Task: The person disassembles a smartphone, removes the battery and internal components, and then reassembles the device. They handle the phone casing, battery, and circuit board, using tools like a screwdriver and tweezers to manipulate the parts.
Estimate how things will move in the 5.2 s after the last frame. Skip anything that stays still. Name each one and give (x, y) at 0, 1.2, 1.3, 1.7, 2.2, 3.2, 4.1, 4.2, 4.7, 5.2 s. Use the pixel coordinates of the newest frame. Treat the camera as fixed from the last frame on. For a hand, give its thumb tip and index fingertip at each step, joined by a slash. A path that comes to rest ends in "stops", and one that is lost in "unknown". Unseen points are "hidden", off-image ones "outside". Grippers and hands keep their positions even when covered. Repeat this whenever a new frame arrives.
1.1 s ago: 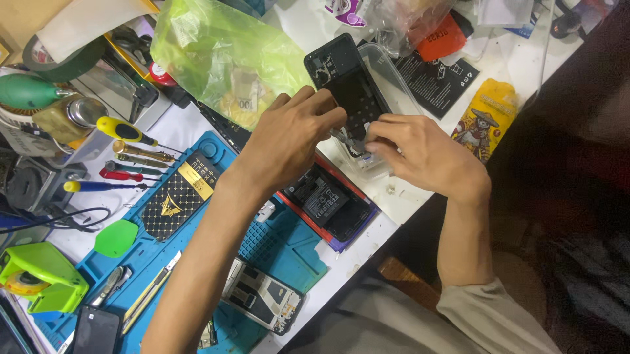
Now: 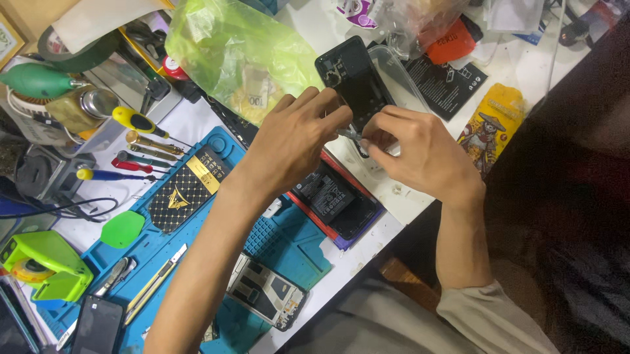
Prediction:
silver precision screwdriver: (355, 141) (84, 323) (82, 328) (85, 338) (83, 333) (88, 338) outside outside outside outside
left hand: (329, 136)/(342, 126) (94, 325)/(97, 316) (91, 332)/(94, 324) (89, 343)/(96, 335) (86, 339)/(96, 329) (98, 341)/(101, 330) outside outside outside outside/(171, 349)
right hand: (367, 147)/(367, 142) (145, 215)/(145, 220) (146, 210)/(146, 215) (146, 209)/(143, 214) (179, 232)/(175, 227) (173, 226)/(184, 229) (167, 347)/(150, 342) (168, 349)/(151, 343) (173, 343)/(163, 332) (193, 332)/(189, 327)

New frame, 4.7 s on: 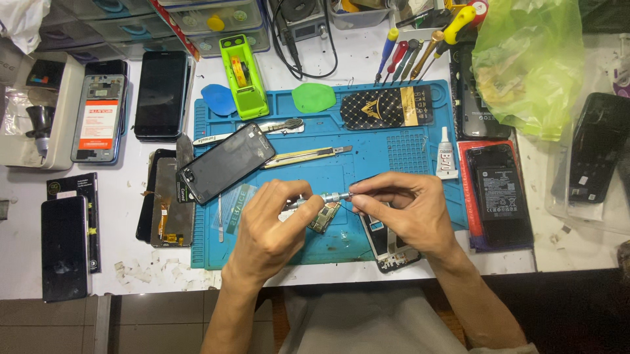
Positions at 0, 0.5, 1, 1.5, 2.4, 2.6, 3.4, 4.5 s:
silver precision screwdriver: (317, 199) (319, 212) (302, 211) (248, 202) (233, 228) (225, 250) (252, 224) (252, 224)
silver and black phone mid-frame: (386, 228) (386, 228) (386, 228) (386, 228) (386, 228) (386, 228) (386, 228) (335, 235)
small green circuit board: (324, 216) (324, 216) (324, 216) (324, 216) (324, 216) (324, 216) (324, 216) (335, 206)
left hand: (310, 201)/(322, 208) (323, 218)/(329, 212) (301, 218)/(300, 216) (257, 204)/(251, 207) (239, 231)/(230, 233) (230, 248)/(224, 250) (337, 227)/(316, 207) (331, 214)/(335, 205)
right hand: (357, 207)/(355, 194) (345, 213)/(343, 207) (350, 204)/(345, 204) (358, 153)/(358, 153) (310, 320)/(273, 313) (326, 275)/(325, 249) (381, 223)/(406, 174) (342, 232)/(336, 207)

